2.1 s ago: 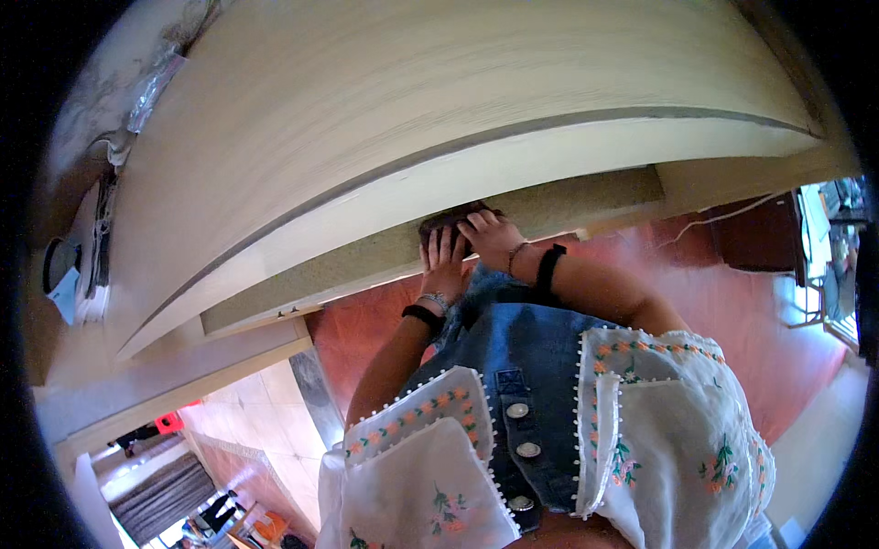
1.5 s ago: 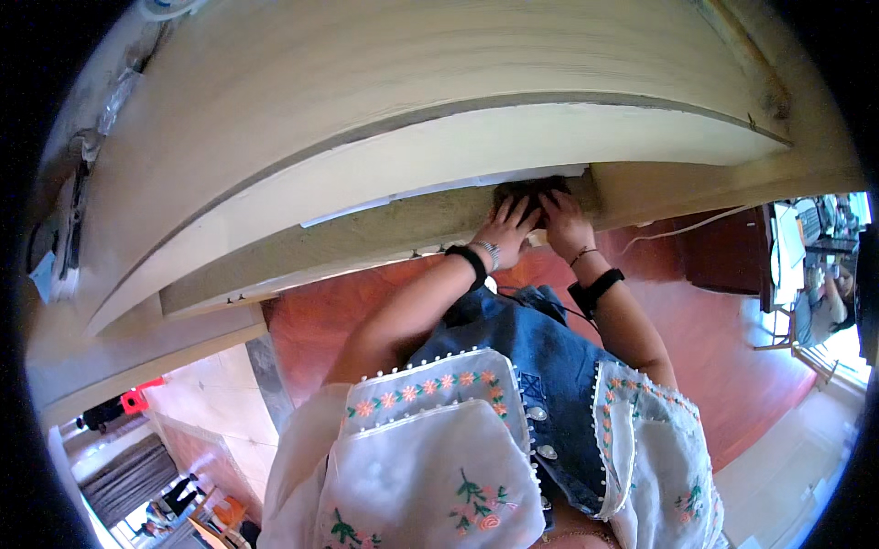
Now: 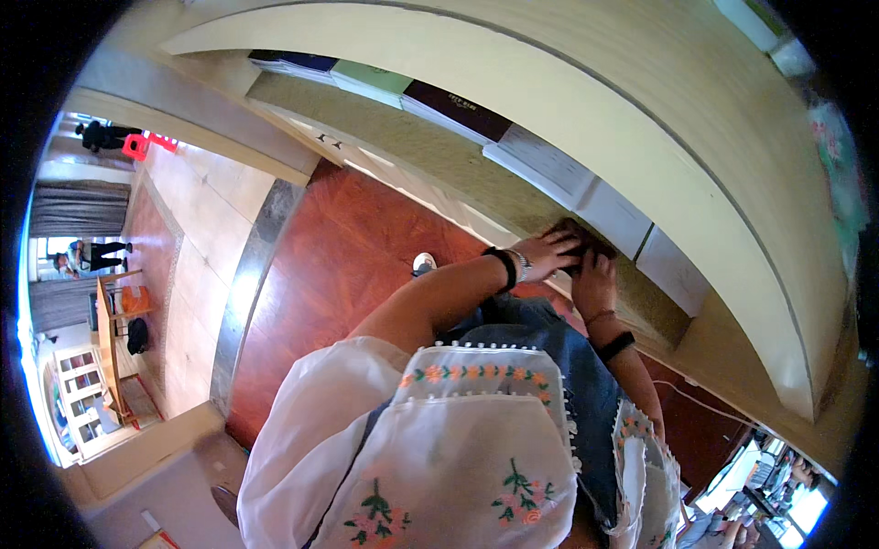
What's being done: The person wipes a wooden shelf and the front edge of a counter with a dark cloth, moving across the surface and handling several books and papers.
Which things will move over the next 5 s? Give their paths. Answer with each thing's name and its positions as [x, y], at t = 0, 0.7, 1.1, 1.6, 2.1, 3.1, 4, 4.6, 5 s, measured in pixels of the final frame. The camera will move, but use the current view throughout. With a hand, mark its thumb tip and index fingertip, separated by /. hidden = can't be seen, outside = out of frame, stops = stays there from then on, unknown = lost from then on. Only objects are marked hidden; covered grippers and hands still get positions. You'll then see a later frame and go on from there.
dark brown cloth: [580, 243] [476, 176] [453, 153] [406, 136] [392, 143] [479, 186] [397, 135] [350, 117] [359, 121]
left hand: [556, 271]/[576, 259] [468, 197]/[478, 179] [442, 173]/[451, 155] [397, 157]/[405, 138] [387, 157]/[396, 139] [480, 218]/[488, 192] [387, 160]/[397, 134] [344, 139]/[350, 108] [349, 144]/[361, 120]
right hand: [573, 275]/[590, 252] [482, 214]/[487, 181] [451, 191]/[459, 156] [403, 165]/[416, 142] [405, 162]/[409, 145] [493, 224]/[496, 195] [401, 163]/[406, 142] [352, 137]/[356, 114] [363, 148]/[362, 123]

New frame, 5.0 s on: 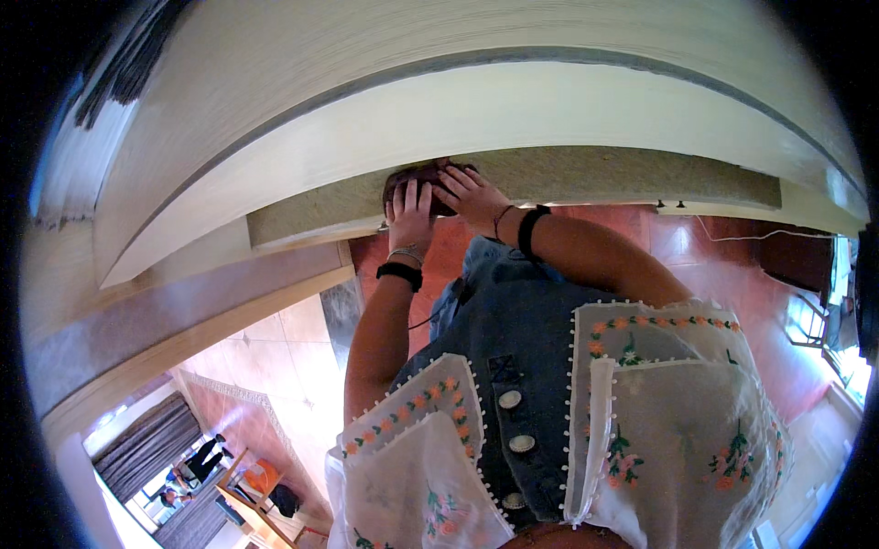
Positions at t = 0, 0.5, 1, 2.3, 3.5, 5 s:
dark brown cloth: [426, 185] [523, 174] [545, 172] [353, 193] [476, 187] [363, 186]
left hand: [433, 215]/[426, 183] [523, 204]/[527, 180] [539, 197]/[549, 176] [362, 224]/[353, 193] [464, 206]/[472, 173] [371, 215]/[366, 187]
right hand: [458, 210]/[435, 186] [551, 206]/[539, 184] [571, 195]/[560, 179] [369, 210]/[359, 192] [496, 199]/[482, 176] [384, 210]/[371, 188]

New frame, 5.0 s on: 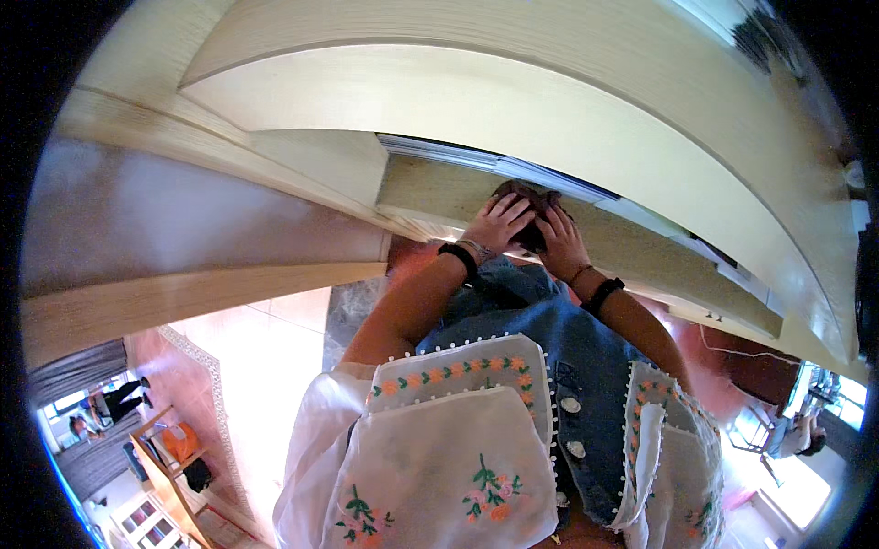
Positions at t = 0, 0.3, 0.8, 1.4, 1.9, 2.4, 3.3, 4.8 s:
dark brown cloth: [529, 210] [467, 195] [417, 185] [417, 175] [415, 190] [405, 206] [466, 220] [638, 246]
left hand: [521, 241]/[535, 213] [463, 230]/[473, 196] [426, 221]/[420, 179] [425, 201]/[418, 166] [410, 213]/[414, 180] [417, 234]/[401, 206] [462, 232]/[441, 225] [629, 269]/[638, 247]
right hand: [539, 243]/[539, 217] [484, 222]/[480, 198] [439, 209]/[433, 182] [427, 215]/[424, 180] [432, 216]/[424, 191] [426, 230]/[411, 217] [497, 248]/[474, 239] [645, 277]/[645, 257]

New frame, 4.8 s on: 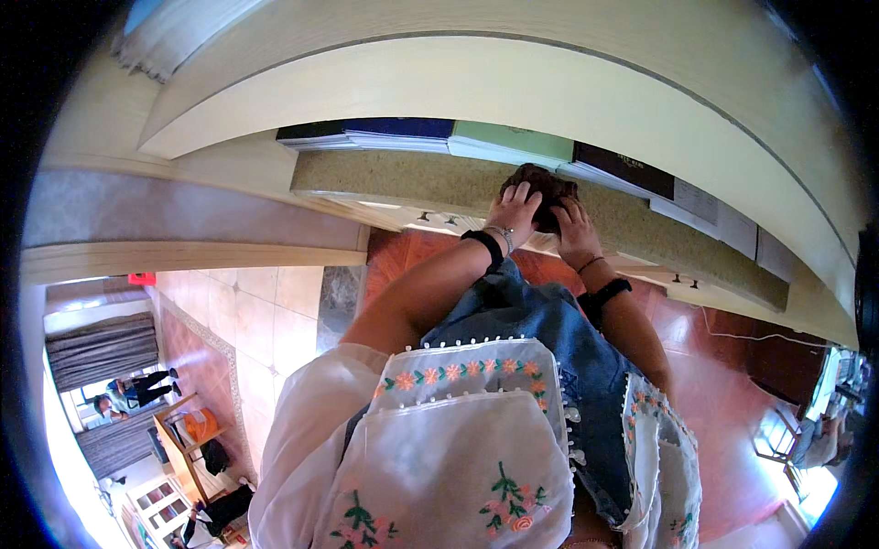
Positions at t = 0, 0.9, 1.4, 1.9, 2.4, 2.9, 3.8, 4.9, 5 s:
dark brown cloth: [541, 194] [400, 176] [327, 180] [339, 189] [358, 181] [383, 150] [391, 166] [406, 151] [398, 148]
left hand: [533, 220]/[538, 194] [406, 209]/[403, 175] [338, 202]/[331, 169] [338, 219]/[331, 188] [353, 209]/[349, 180] [370, 175]/[379, 148] [374, 181]/[404, 145] [392, 167]/[409, 149] [382, 164]/[398, 145]
right hand: [560, 230]/[556, 206] [412, 210]/[403, 174] [344, 196]/[332, 173] [347, 216]/[337, 196] [365, 208]/[353, 189] [387, 179]/[378, 152] [392, 181]/[402, 144] [410, 173]/[404, 153] [400, 168]/[393, 149]

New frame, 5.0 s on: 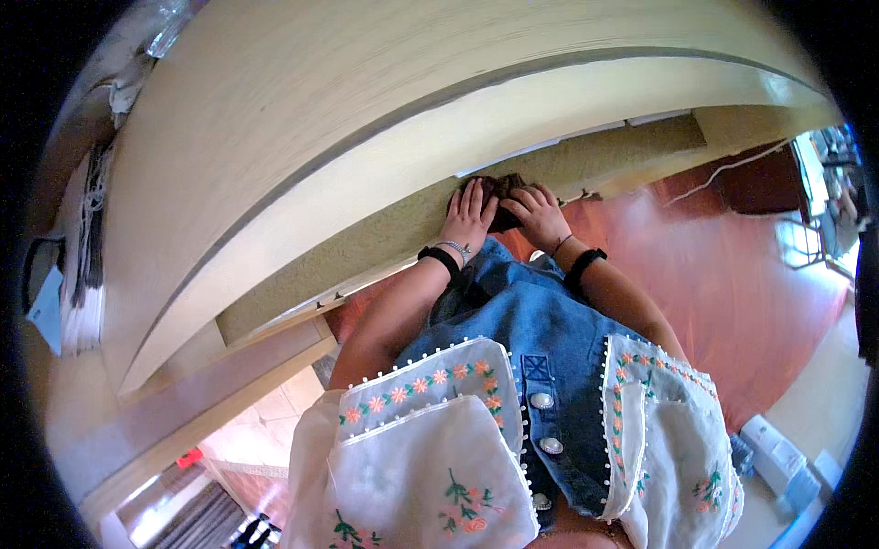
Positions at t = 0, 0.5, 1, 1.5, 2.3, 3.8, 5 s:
dark brown cloth: [501, 199] [501, 185] [515, 175] [460, 195] [388, 227] [664, 140] [563, 172]
left hand: [486, 218]/[493, 195] [481, 207]/[492, 181] [503, 196]/[514, 170] [450, 225]/[458, 199] [382, 250]/[376, 224] [659, 166]/[668, 147] [558, 203]/[572, 176]
right hand: [518, 217]/[504, 201] [522, 205]/[504, 187] [528, 202]/[520, 173] [477, 218]/[467, 197] [421, 239]/[399, 229] [675, 158]/[672, 137] [587, 187]/[573, 163]

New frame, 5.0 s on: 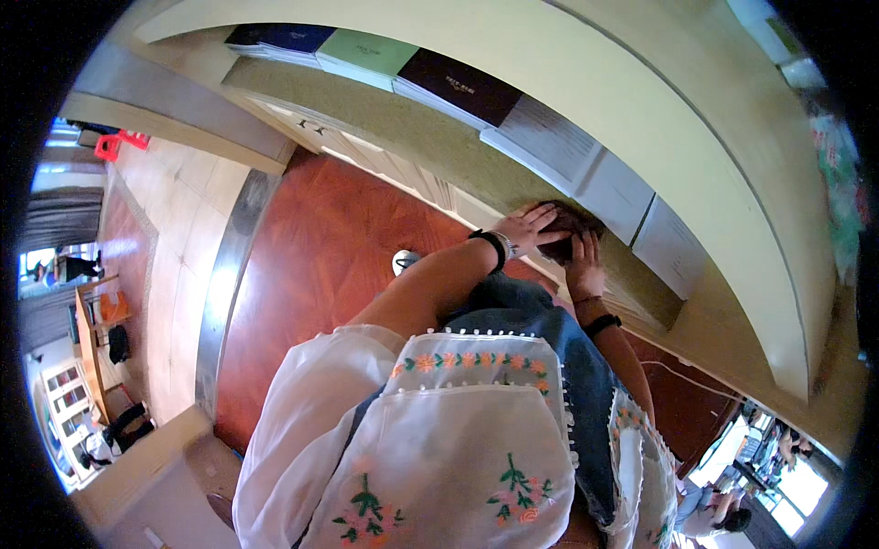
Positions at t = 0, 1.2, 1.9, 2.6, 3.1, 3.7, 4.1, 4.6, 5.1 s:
dark brown cloth: [566, 229] [426, 147] [347, 112] [299, 90] [276, 81] [264, 56] [252, 61] [248, 58] [220, 80]
left hand: [540, 241]/[568, 237] [406, 169]/[425, 146] [338, 143]/[345, 113] [293, 116]/[294, 90] [272, 107]/[272, 80] [255, 82]/[259, 57] [250, 86]/[250, 62] [247, 90]/[249, 65] [220, 89]/[223, 73]
right hand: [570, 258]/[578, 233] [438, 169]/[440, 147] [357, 129]/[356, 112] [308, 101]/[305, 87] [283, 90]/[281, 77] [270, 67]/[267, 54] [254, 70]/[254, 54] [247, 66]/[247, 56] [217, 80]/[224, 70]

